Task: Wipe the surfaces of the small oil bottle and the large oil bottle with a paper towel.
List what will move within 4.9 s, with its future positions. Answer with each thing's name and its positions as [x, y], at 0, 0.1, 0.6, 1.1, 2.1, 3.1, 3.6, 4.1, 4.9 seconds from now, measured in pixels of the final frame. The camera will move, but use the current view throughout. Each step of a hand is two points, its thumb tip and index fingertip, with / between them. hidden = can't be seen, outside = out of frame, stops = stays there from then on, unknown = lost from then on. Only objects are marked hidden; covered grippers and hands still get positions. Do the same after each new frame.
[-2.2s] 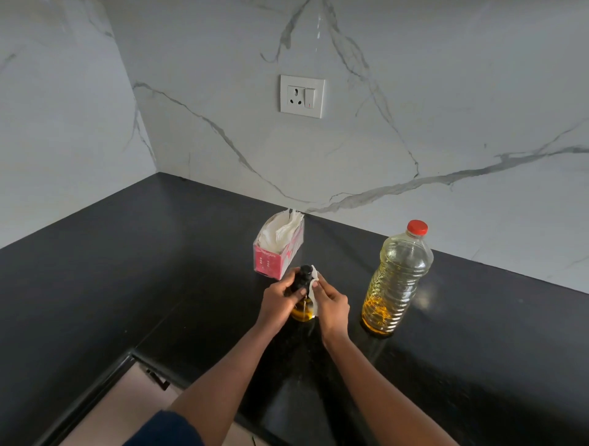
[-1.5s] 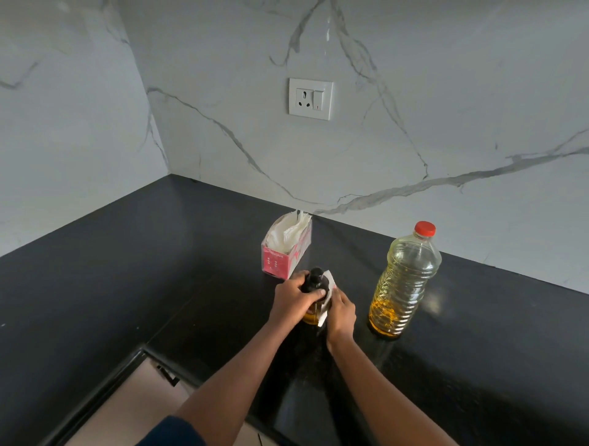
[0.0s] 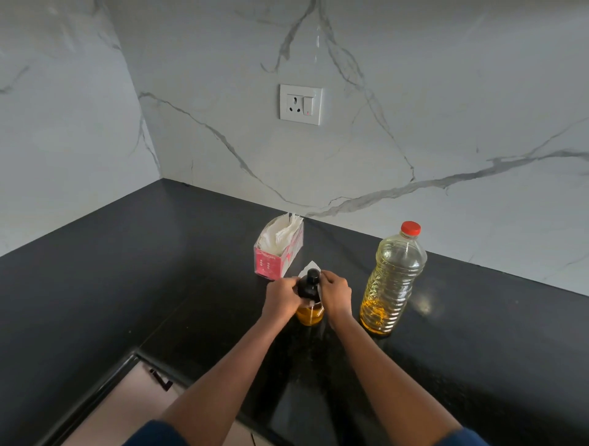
white paper towel: [311, 269] [313, 269] [320, 280] [327, 290] [330, 273] [319, 301] [320, 303] [316, 306] [315, 273]
small glass oil bottle: [310, 309] [310, 310] [310, 301] [315, 302] [318, 301] [301, 307] stops
black dispenser cap: [310, 282] [310, 282] [311, 278] [316, 275] [321, 275] [306, 278] [306, 278] [305, 279] [304, 274]
left hand: [314, 301]/[306, 282] [318, 303]/[310, 276] [324, 296]/[320, 281] [311, 281]/[323, 261] [317, 286]/[327, 261] [315, 284]/[297, 271] [317, 285]/[295, 277] [322, 282]/[290, 285] [301, 278]/[290, 278]
right hand: [322, 276]/[313, 274] [323, 278]/[315, 273] [323, 282]/[325, 274] [331, 276]/[327, 269] [337, 285]/[333, 267] [322, 312]/[312, 303] [313, 312]/[307, 299] [315, 314]/[311, 305] [317, 287]/[316, 282]

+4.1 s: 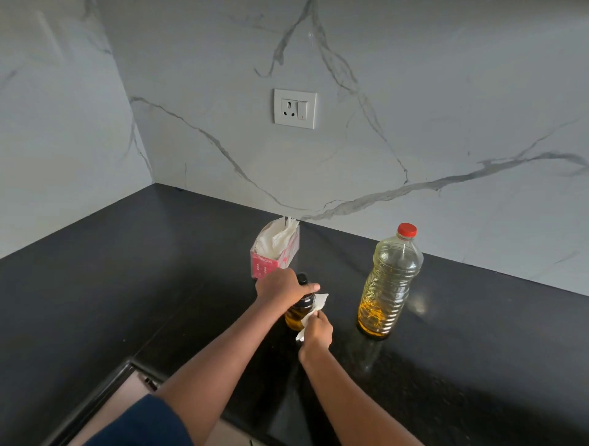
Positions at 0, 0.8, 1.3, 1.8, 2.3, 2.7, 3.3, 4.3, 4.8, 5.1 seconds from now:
white paper towel: [314, 310] [312, 276] [314, 284] [318, 281] [318, 294] [316, 273] [322, 298] [321, 267] [326, 279] [324, 292]
small glass oil bottle: [297, 315] [295, 311] [297, 311] [303, 310] [301, 307] [297, 305] [304, 308] stops
black dispenser cap: [303, 283] [301, 278] [303, 279] [307, 275] [304, 279] [303, 276] [311, 276] stops
left hand: [320, 285]/[288, 289] [299, 282]/[288, 282] [316, 285]/[286, 282] [318, 277]/[295, 285] [301, 296]/[292, 284] [287, 278]/[289, 285] [313, 284]/[298, 283] [309, 274]/[299, 273] [320, 274]/[302, 272] [321, 280]/[297, 275]
right hand: [313, 318]/[308, 309] [314, 291]/[313, 285] [317, 299]/[315, 289] [319, 302]/[311, 289] [320, 308]/[314, 292] [313, 293]/[310, 278] [315, 310]/[318, 296] [328, 283]/[319, 273] [330, 294]/[321, 285] [325, 304]/[323, 296]

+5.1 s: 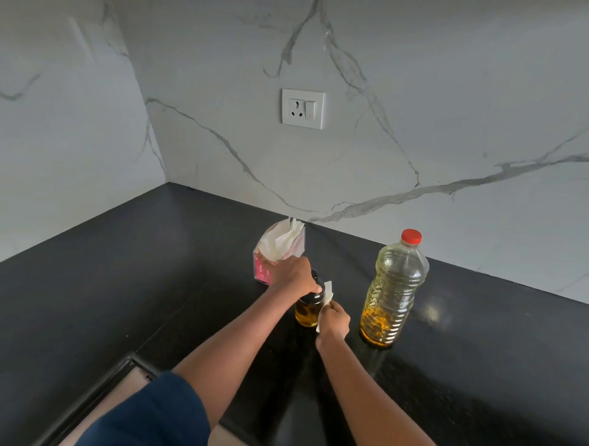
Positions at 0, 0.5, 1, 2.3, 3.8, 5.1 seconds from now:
white paper towel: [327, 296] [320, 286] [319, 303] [313, 309] [307, 322] [317, 311]
left hand: [322, 284]/[298, 279] [310, 294]/[308, 273] [310, 286]/[299, 275] [315, 290]/[295, 276] [320, 282]/[298, 277] [318, 293]/[297, 281]
right hand: [328, 309]/[326, 300] [320, 300]/[321, 288] [314, 311]/[319, 308] [315, 311]/[319, 299] [309, 327]/[319, 301] [309, 321]/[327, 299]

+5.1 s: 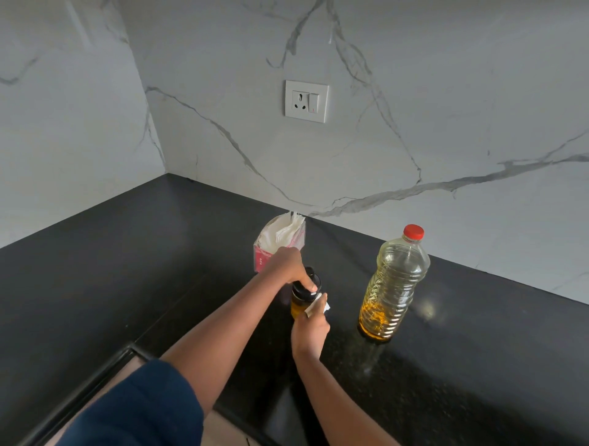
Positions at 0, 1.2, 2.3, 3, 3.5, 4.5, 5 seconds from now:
white paper towel: [317, 304] [316, 296] [420, 299] [383, 329] [360, 326] [308, 293] [309, 295]
small glass oil bottle: [301, 303] [295, 302] [305, 294] [301, 281] [301, 281] [299, 288] [300, 290]
black dispenser cap: [309, 277] [306, 276] [350, 301] [351, 303] [352, 268] [305, 261] [306, 261]
left hand: [318, 287]/[297, 274] [310, 284]/[292, 264] [327, 270]/[317, 249] [353, 312]/[347, 287] [352, 269]/[348, 258] [305, 261]/[302, 250] [315, 275]/[305, 253]
right hand: [309, 314]/[327, 293] [299, 302]/[321, 282] [438, 299]/[438, 297] [398, 330]/[400, 329] [373, 326]/[374, 324] [314, 286]/[317, 272] [314, 292]/[306, 281]

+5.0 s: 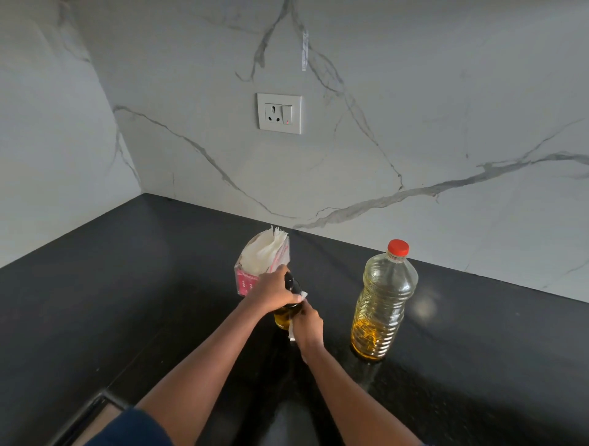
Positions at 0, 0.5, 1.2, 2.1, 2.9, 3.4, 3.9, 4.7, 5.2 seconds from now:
white paper towel: [295, 317] [303, 320] [284, 283] [305, 310] [306, 309] [304, 309] [307, 304] [436, 269] [411, 257]
small glass oil bottle: [285, 314] [286, 322] [287, 325] [281, 319] [282, 325] [283, 329] [287, 328] [294, 319] [294, 319]
black dispenser cap: [290, 282] [290, 288] [289, 294] [288, 292] [296, 291] [299, 294] stops
left hand: [299, 296]/[289, 273] [315, 296]/[280, 290] [282, 293]/[272, 284] [285, 295]/[289, 287] [288, 289]/[307, 281] [286, 282]/[303, 284] [289, 283]/[303, 284] [349, 240]/[356, 229] [414, 271]/[415, 258]
right hand: [301, 314]/[292, 301] [304, 330]/[297, 315] [290, 270]/[278, 291] [288, 311]/[301, 293] [278, 331]/[276, 309] [296, 334]/[287, 314] [316, 312]/[309, 290] [446, 266]/[448, 255] [416, 259]/[434, 253]

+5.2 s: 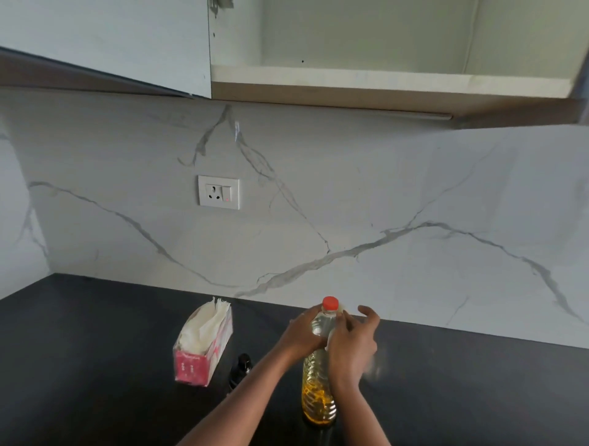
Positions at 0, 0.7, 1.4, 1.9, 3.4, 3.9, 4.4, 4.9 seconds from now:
white paper towel: [341, 313] [338, 318] [342, 321] hidden [385, 332] [360, 323] [356, 324] [355, 328]
large red-capped oil bottle: [321, 364] [324, 367] [336, 369] [342, 367] [340, 363] [337, 362] stops
left hand: [345, 325]/[345, 313] [340, 324]/[330, 310] [356, 318]/[353, 314] [364, 341]/[347, 312] [357, 346]/[339, 308] [346, 341]/[336, 307] [349, 325]/[338, 306] [338, 320]/[332, 305]
right hand: [346, 314]/[358, 307] [341, 325]/[342, 315] [349, 337]/[351, 316] [366, 332]/[362, 325] [407, 314]/[385, 314] [359, 343]/[357, 314] [357, 316]/[342, 312] [355, 338]/[346, 319]

